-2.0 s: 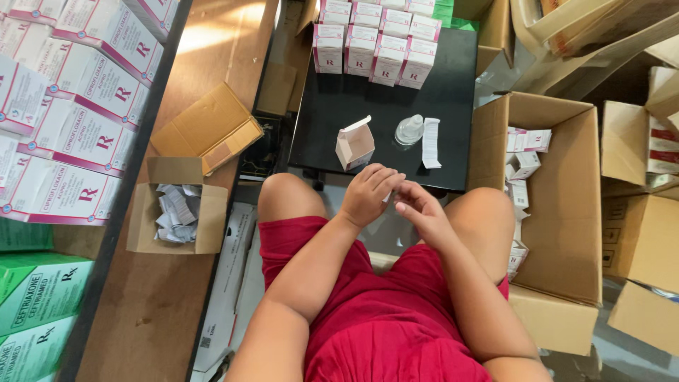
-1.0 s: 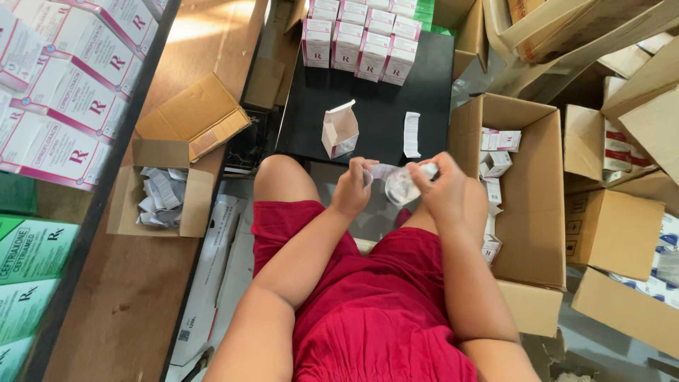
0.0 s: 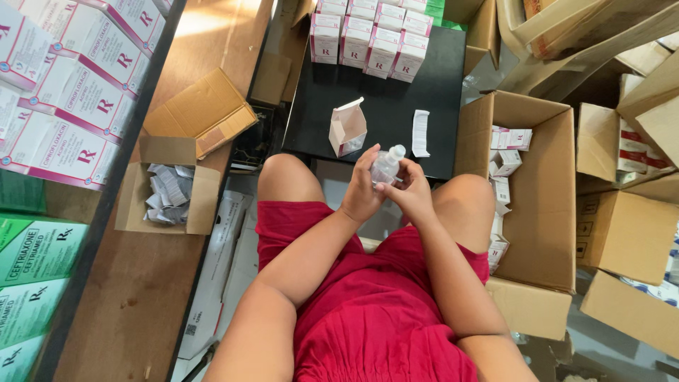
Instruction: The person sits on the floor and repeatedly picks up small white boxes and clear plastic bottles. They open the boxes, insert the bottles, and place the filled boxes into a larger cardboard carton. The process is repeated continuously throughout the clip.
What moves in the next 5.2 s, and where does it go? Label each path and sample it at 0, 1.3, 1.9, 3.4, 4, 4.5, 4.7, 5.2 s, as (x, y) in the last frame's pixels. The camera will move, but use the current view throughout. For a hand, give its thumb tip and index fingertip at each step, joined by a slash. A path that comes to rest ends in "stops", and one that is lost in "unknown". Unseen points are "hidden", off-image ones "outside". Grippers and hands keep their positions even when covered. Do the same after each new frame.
white and pink medicine box: (348, 129) (345, 131) (351, 127) (357, 132) (356, 131) (365, 133) (360, 131) (359, 137)
clear plastic bottle: (387, 166) (356, 115) (348, 124) (358, 131) hidden hidden hidden hidden
left hand: (391, 184)/(375, 156) (362, 144)/(335, 125) (358, 142)/(335, 124) (363, 145)/(339, 125) (360, 147)/(343, 126) (363, 152)/(351, 137) (360, 154)/(353, 138) (354, 154)/(348, 130)
right hand: (380, 186)/(394, 157) (354, 137)/(366, 109) (349, 140)/(363, 114) (359, 150)/(366, 123) (362, 146)/(355, 141) (382, 123)/(386, 109) (375, 131)/(380, 121) (369, 129)/(366, 109)

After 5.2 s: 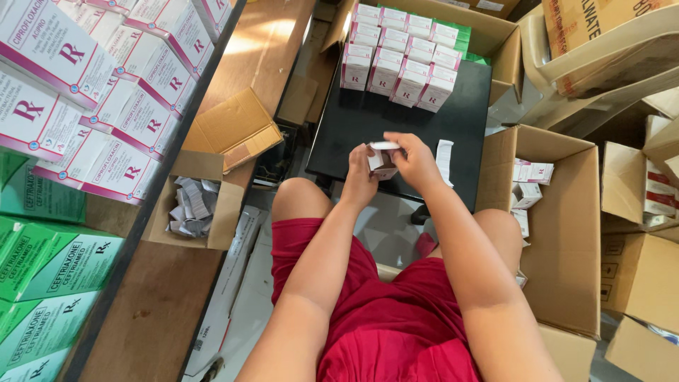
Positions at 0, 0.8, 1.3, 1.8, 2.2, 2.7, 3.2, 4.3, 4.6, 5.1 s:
white and pink medicine box: (382, 159) (380, 153) (424, 138) (492, 49) (457, 65) stops
folded white paper leaflet: (443, 161) (443, 161) (443, 161) (443, 161) (443, 161) (406, 189) (423, 249) (548, 325) (532, 326) (534, 311)
left hand: (373, 174)/(370, 150) (378, 181)/(371, 144) (374, 194)/(373, 157) (388, 193)/(387, 176) (388, 192)/(387, 177) (413, 193)/(398, 168) (416, 259)/(431, 248) (518, 316)/(510, 321) (513, 323)/(504, 329) (527, 307)/(527, 314)
right hand: (392, 151)/(390, 132) (380, 171)/(376, 159) (423, 155)/(448, 133) (489, 64)/(508, 47) (473, 92)/(479, 67) (408, 187)/(412, 173) (428, 242)/(423, 240) (458, 366)/(474, 358) (463, 347)/(479, 346) outside

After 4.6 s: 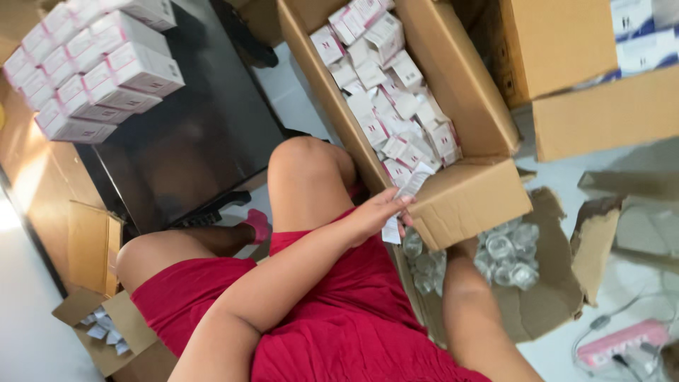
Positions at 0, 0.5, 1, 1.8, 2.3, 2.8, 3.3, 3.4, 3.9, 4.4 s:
folded white paper leaflet: (403, 199) (396, 182) (230, 183) (190, 189) (172, 172) (175, 168) (175, 171) (175, 172) (171, 161) (171, 161)
clear plastic bottle: hidden (547, 245) (356, 101) (211, 163) (205, 157) stops
white and pink medicine box: hidden hidden hidden hidden hidden hidden (382, 21) (377, 25) (212, 129) (182, 228)
left hand: (407, 196)/(415, 200) (399, 175)/(415, 175) (230, 182)/(229, 165) (193, 190)/(178, 184) (199, 182)/(190, 174) (196, 181)/(188, 178) (195, 183)/(185, 182) (193, 183)/(182, 183) (151, 235)/(120, 206) (198, 238)/(149, 228)
right hand: (443, 210)/(459, 196) (546, 232)/(563, 249) (330, 140)/(364, 98) (209, 189)/(193, 140) (322, 24)/(332, 12) (357, 74)/(359, 54) (373, 52)/(381, 49) (384, 40)/(388, 36) (243, 94)/(249, 67) (204, 229)/(173, 202)

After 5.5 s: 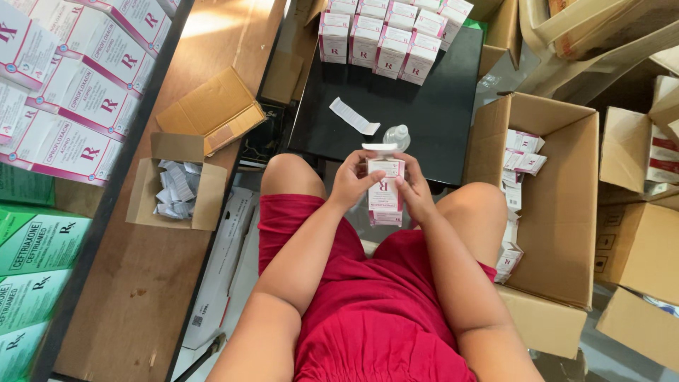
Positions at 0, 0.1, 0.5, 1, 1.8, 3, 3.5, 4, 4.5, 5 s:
clear plastic bottle: (396, 138) (396, 138) (396, 138) (396, 138) (396, 138) (401, 147) (416, 147) (413, 164) (411, 163) (420, 154)
white and pink medicine box: (385, 187) (386, 192) (387, 191) (386, 187) (377, 189) (361, 145) (377, 137) (393, 136) (394, 150) (401, 147)
left hand: (381, 175)/(376, 159) (383, 178)/(380, 163) (385, 180)/(374, 157) (390, 188)/(368, 150) (363, 158)/(370, 157) (336, 143)/(345, 141) (357, 136)/(362, 137) (386, 151)/(372, 122) (389, 161)/(382, 121) (404, 164)/(396, 128)
right hand: (396, 179)/(398, 158) (395, 175)/(396, 162) (396, 176)/(400, 155) (403, 170)/(399, 166) (390, 180)/(396, 155) (383, 161)/(388, 140) (406, 155)/(417, 136) (414, 166)/(410, 145) (412, 169)/(408, 142) (408, 160)/(424, 138)

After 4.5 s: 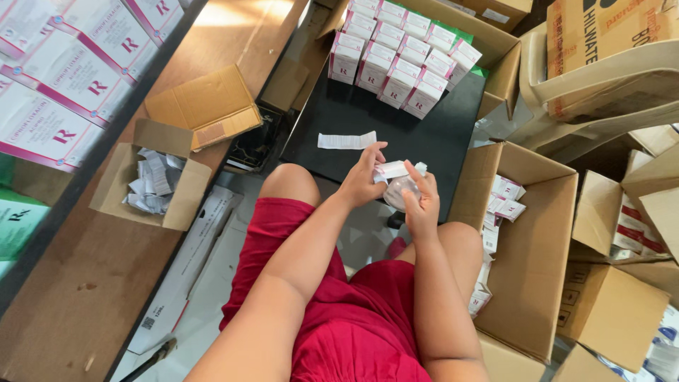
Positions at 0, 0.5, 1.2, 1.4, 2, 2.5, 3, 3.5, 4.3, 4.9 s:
clear plastic bottle: (403, 188) (412, 181) (420, 180) (420, 182) (408, 182) (403, 181) stops
white and pink medicine box: (390, 172) (398, 170) (402, 170) (402, 175) (402, 170) (402, 172) (404, 179) (409, 180) (401, 177) (403, 173)
left hand: (383, 182)/(383, 143) (398, 187)/(396, 152) (396, 189)/(398, 177) (398, 197)/(395, 167) (399, 198)/(402, 163) (401, 200)/(403, 159) (411, 199)/(401, 163) (413, 204)/(402, 164) (404, 198)/(394, 159) (404, 195)/(394, 156)
right hand: (406, 193)/(406, 166) (403, 184)/(421, 166) (416, 183)/(433, 167) (418, 182)/(437, 167) (408, 183)/(429, 168) (406, 183)/(416, 176) (411, 189)/(417, 176) (415, 193)/(418, 186) (417, 184)/(423, 177) (416, 183)/(415, 177)

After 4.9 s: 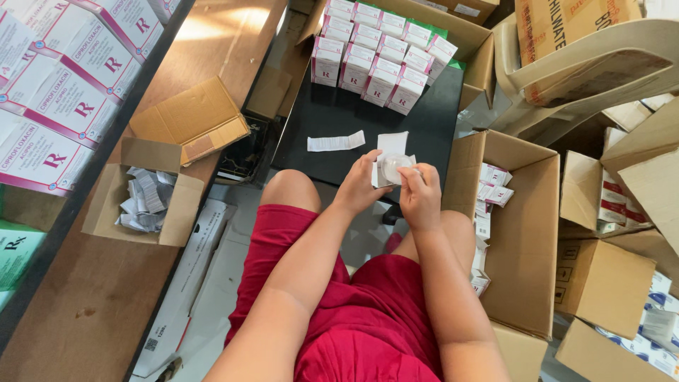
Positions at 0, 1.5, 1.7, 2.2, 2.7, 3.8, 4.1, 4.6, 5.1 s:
white and pink medicine box: (389, 167) (389, 172) (386, 169) (390, 167) (387, 166) (435, 124) (444, 100) (436, 88) (431, 101)
left hand: (392, 189)/(379, 151) (386, 191)/(383, 161) (385, 186)/(379, 158) (381, 187)/(387, 157) (379, 181)/(378, 154) (393, 200)/(388, 155) (392, 201)/(386, 158) (390, 203)/(385, 166) (386, 201)/(387, 178)
right hand: (403, 175)/(402, 169) (393, 171)/(407, 158) (384, 170)/(405, 156) (397, 167)/(409, 154) (395, 174)/(397, 166) (432, 134)/(446, 123) (439, 111)/(453, 98) (431, 102)/(456, 54) (459, 115)/(481, 108)

